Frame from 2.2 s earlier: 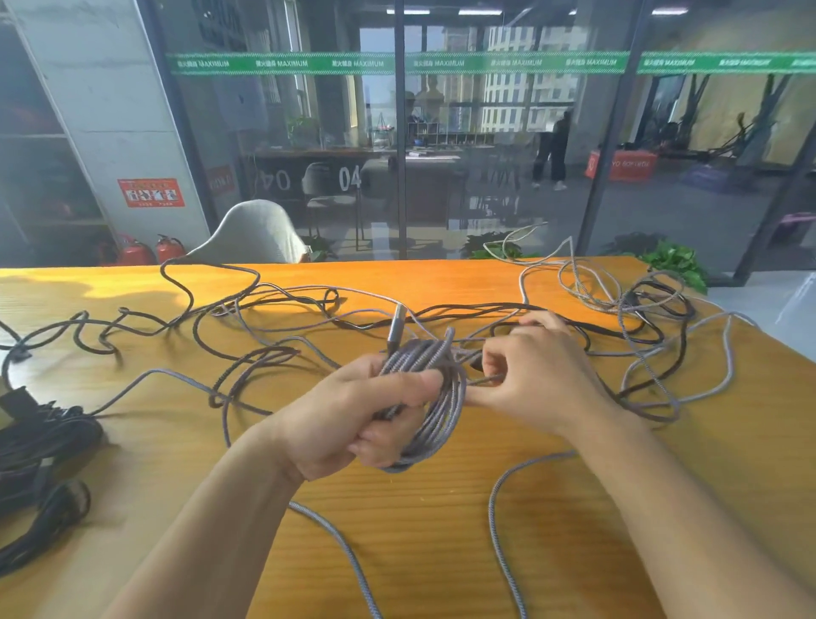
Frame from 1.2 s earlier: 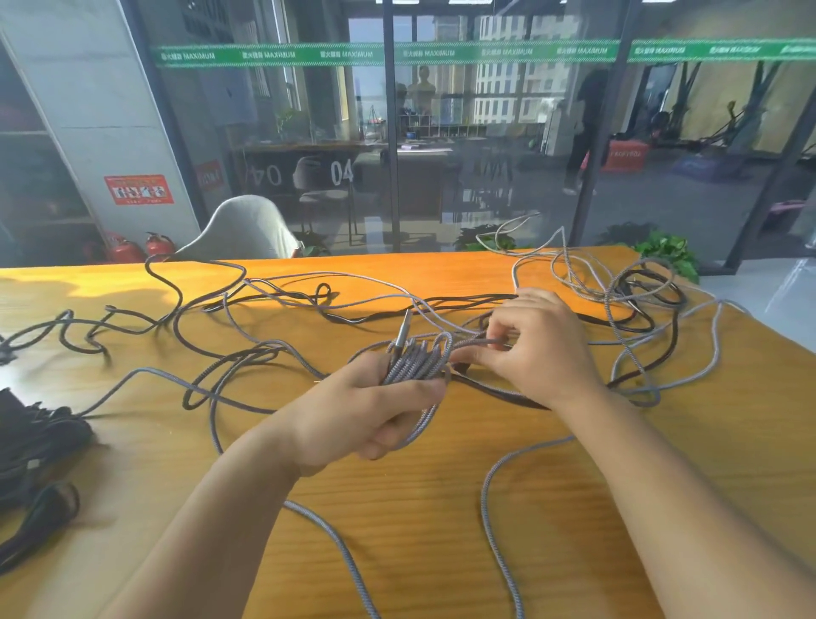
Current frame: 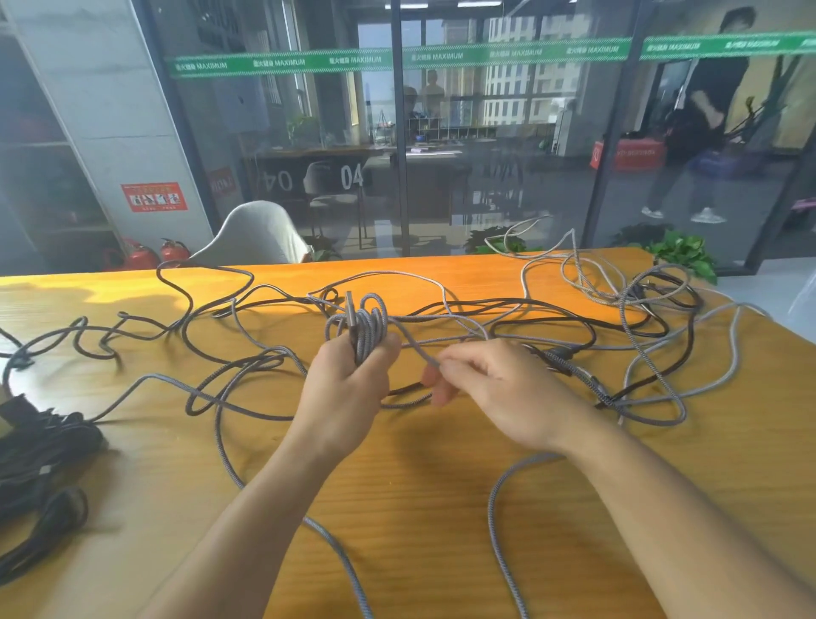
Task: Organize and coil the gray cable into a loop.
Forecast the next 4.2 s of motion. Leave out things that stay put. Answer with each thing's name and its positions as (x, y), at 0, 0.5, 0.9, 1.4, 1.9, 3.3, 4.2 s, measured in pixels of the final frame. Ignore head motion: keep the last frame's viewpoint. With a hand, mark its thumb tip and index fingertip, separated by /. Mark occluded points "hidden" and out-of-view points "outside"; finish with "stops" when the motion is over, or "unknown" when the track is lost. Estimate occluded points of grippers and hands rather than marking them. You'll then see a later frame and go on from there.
gray braided USB cable: (365, 332) (412, 362) (370, 343) (332, 335) (370, 348) (432, 418) (375, 352)
left hand: (395, 336)/(367, 373) (438, 378)/(414, 410) (399, 342)/(366, 378) (345, 295)/(358, 347) (338, 293)/(343, 333) (452, 419)/(402, 441) (403, 359)/(376, 391)
right hand: (442, 361)/(428, 390) (461, 325)/(441, 347) (431, 367)/(421, 402) (387, 422)/(361, 426) (413, 407)/(445, 411) (476, 370)/(512, 375) (428, 384)/(453, 405)

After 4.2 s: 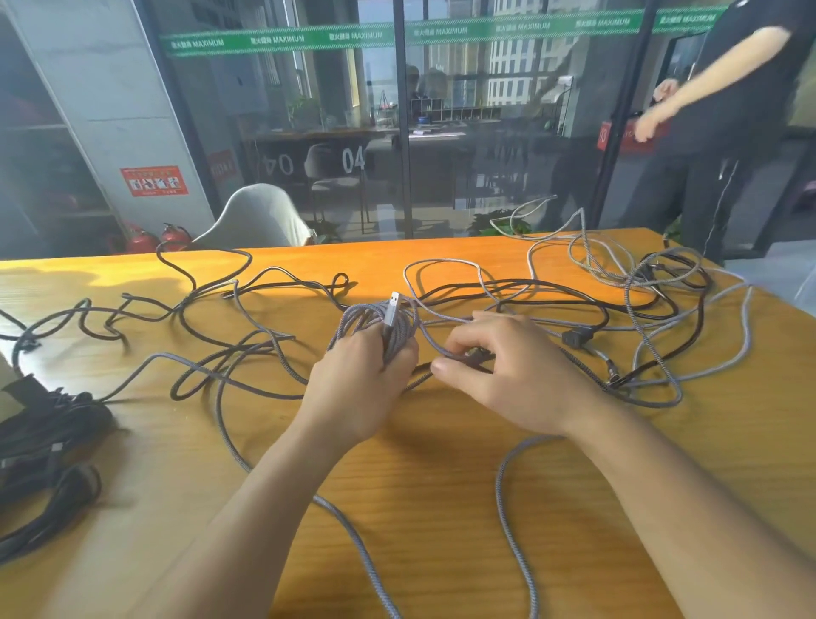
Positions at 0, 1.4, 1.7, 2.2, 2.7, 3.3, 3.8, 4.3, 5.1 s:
gray braided USB cable: (383, 329) (356, 315) (353, 324) (376, 328) (386, 336) (431, 373) (427, 340) (391, 317) (380, 326)
left hand: (411, 337)/(384, 369) (385, 306)/(391, 338) (370, 296)/(373, 328) (370, 284)/(365, 311) (335, 262)/(374, 323) (444, 332)/(439, 387) (457, 353)/(426, 395) (423, 315)/(414, 372) (406, 297)/(409, 370)
right hand: (436, 361)/(461, 382) (401, 376)/(383, 389) (391, 404)/(396, 444) (395, 409)/(425, 436) (475, 344)/(484, 343) (451, 328)/(469, 347) (472, 338)/(462, 361) (455, 357)/(415, 356) (395, 395)/(408, 429)

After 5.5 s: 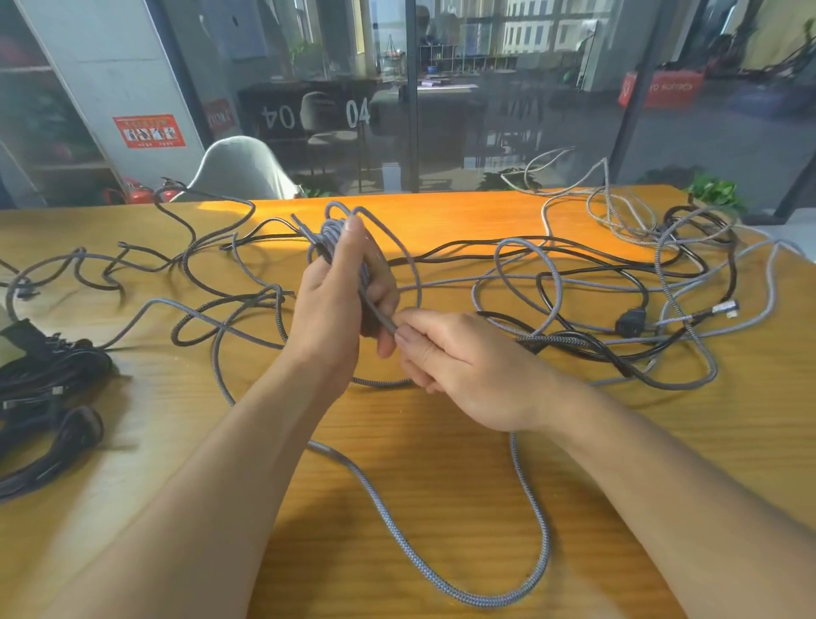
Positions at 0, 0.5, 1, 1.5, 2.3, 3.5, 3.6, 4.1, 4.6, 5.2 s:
gray braided USB cable: (351, 262) (396, 277) (433, 319) (427, 290) (388, 268) (388, 264) (387, 267) (373, 270) (399, 294) (407, 301)
left hand: (357, 217)/(381, 276) (349, 207)/(367, 264) (434, 270)/(428, 323) (458, 295)/(419, 341) (412, 247)/(402, 318) (335, 204)/(367, 254) (334, 204)/(363, 258) (322, 201)/(345, 257) (374, 227)/(379, 285) (381, 235)/(386, 292)
right hand: (400, 329)/(396, 363) (485, 334)/(497, 353) (475, 275)/(529, 284) (483, 278)/(458, 280) (451, 263)/(438, 288) (412, 347)/(416, 376) (424, 345)/(437, 369) (503, 330)/(500, 330) (514, 256)/(532, 267) (499, 262)/(519, 276)

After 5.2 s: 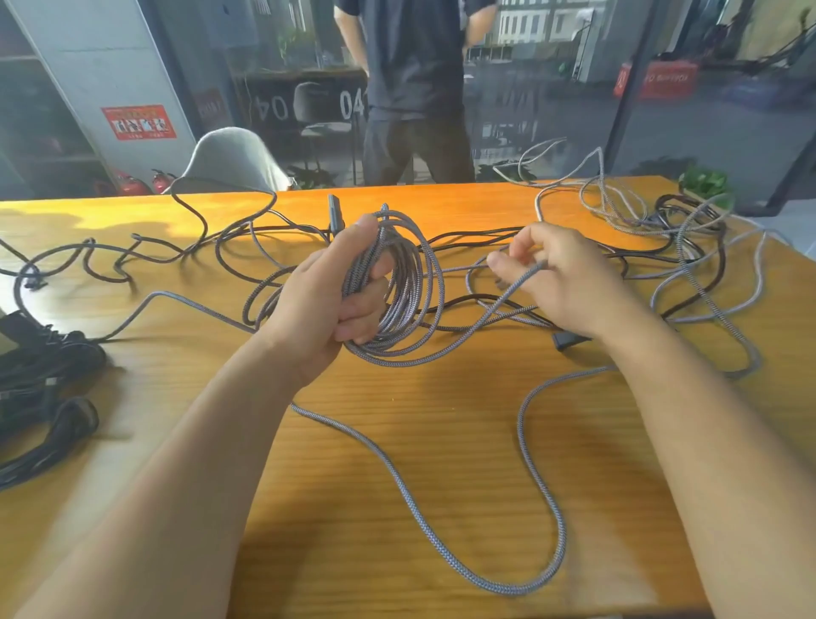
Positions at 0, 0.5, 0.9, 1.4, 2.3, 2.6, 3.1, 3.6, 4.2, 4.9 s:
gray braided USB cable: (398, 290) (406, 295) (423, 298) (421, 286) (450, 319) (439, 311) (442, 325) (449, 314) (432, 307) (416, 298)
left hand: (372, 224)/(377, 281) (394, 234)/(392, 290) (409, 240)/(407, 296) (428, 255)/(402, 314) (451, 250)/(438, 318) (416, 211)/(424, 301) (419, 261)/(427, 280) (427, 242)/(453, 245) (425, 250)/(431, 229) (393, 230)/(406, 216)
right hand: (489, 251)/(509, 266) (502, 243)/(492, 226) (520, 245)/(493, 239) (527, 213)/(505, 228) (497, 226)/(474, 250) (482, 211)/(467, 249) (475, 234)/(450, 248) (479, 232)/(475, 280) (486, 241)/(458, 235) (451, 287)/(424, 287)

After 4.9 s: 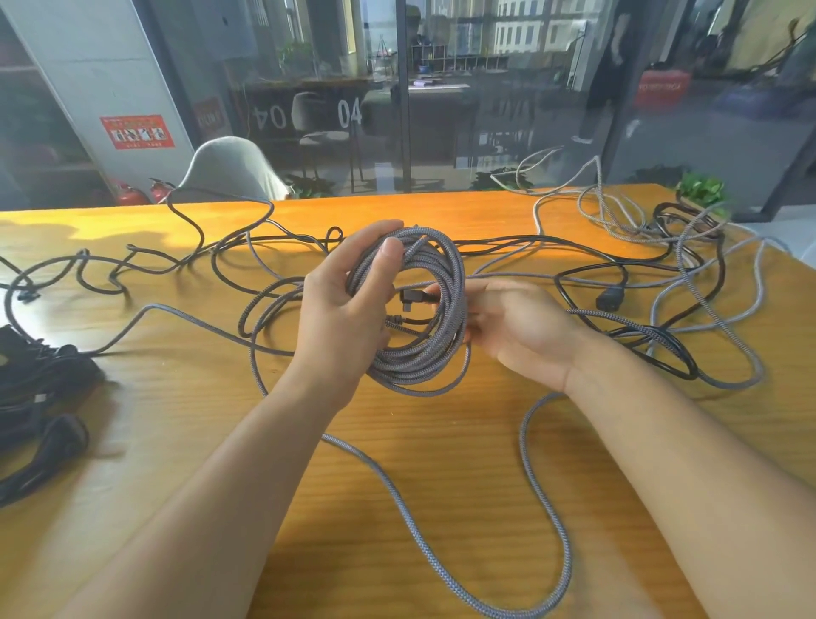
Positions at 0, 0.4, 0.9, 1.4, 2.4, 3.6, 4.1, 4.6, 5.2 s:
gray braided USB cable: (414, 310) (416, 317) (415, 317) (417, 309) (429, 296) (414, 308) (423, 302) (427, 308) (397, 301)
left hand: (390, 243)/(404, 228) (398, 249)/(412, 237) (400, 250)/(410, 236) (408, 244)/(414, 227) (405, 245)/(413, 226) (391, 244)/(402, 225) (392, 246)/(405, 239) (399, 252)/(404, 243) (376, 244)/(379, 239)
right hand: (450, 298)/(422, 299) (450, 344)/(433, 315) (406, 311)/(418, 315) (438, 265)/(439, 256) (596, 199)/(561, 222) (461, 274)/(424, 301) (462, 258)/(431, 281) (430, 281)/(440, 264) (442, 274)/(464, 305)

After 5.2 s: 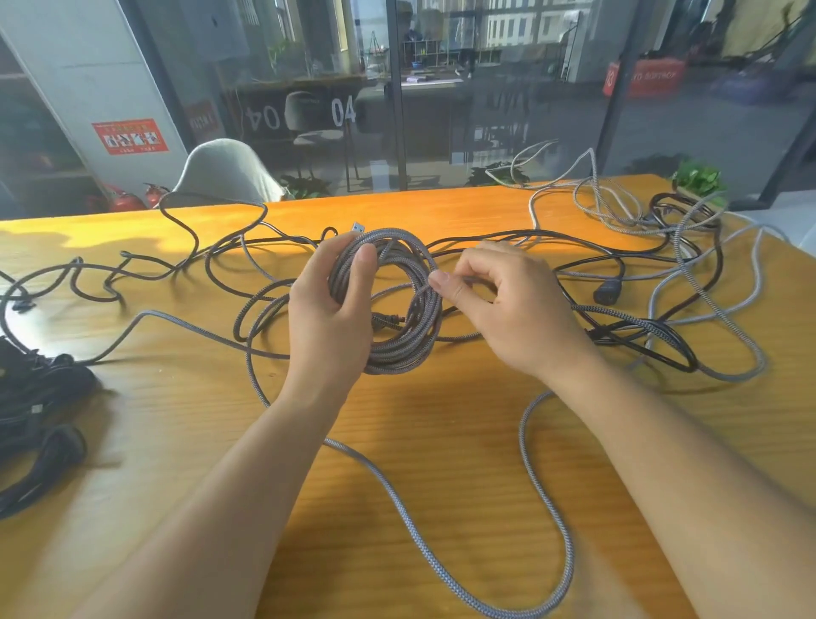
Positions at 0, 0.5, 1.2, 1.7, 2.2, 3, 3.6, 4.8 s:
gray braided USB cable: (393, 301) (415, 301) (369, 288) (398, 307) (402, 312) (410, 312) (408, 302) (427, 320)
left hand: (369, 244)/(372, 239) (391, 252)/(387, 230) (328, 238)/(346, 249) (370, 252)/(389, 257) (378, 255)/(394, 264) (388, 256)/(399, 260) (379, 252)/(389, 250) (406, 265)/(429, 254)
right hand: (437, 272)/(460, 303) (460, 240)/(494, 289) (464, 273)/(453, 281) (464, 270)/(424, 287) (443, 277)/(406, 291) (419, 279)/(439, 265) (464, 253)/(466, 252) (435, 272)/(457, 266)

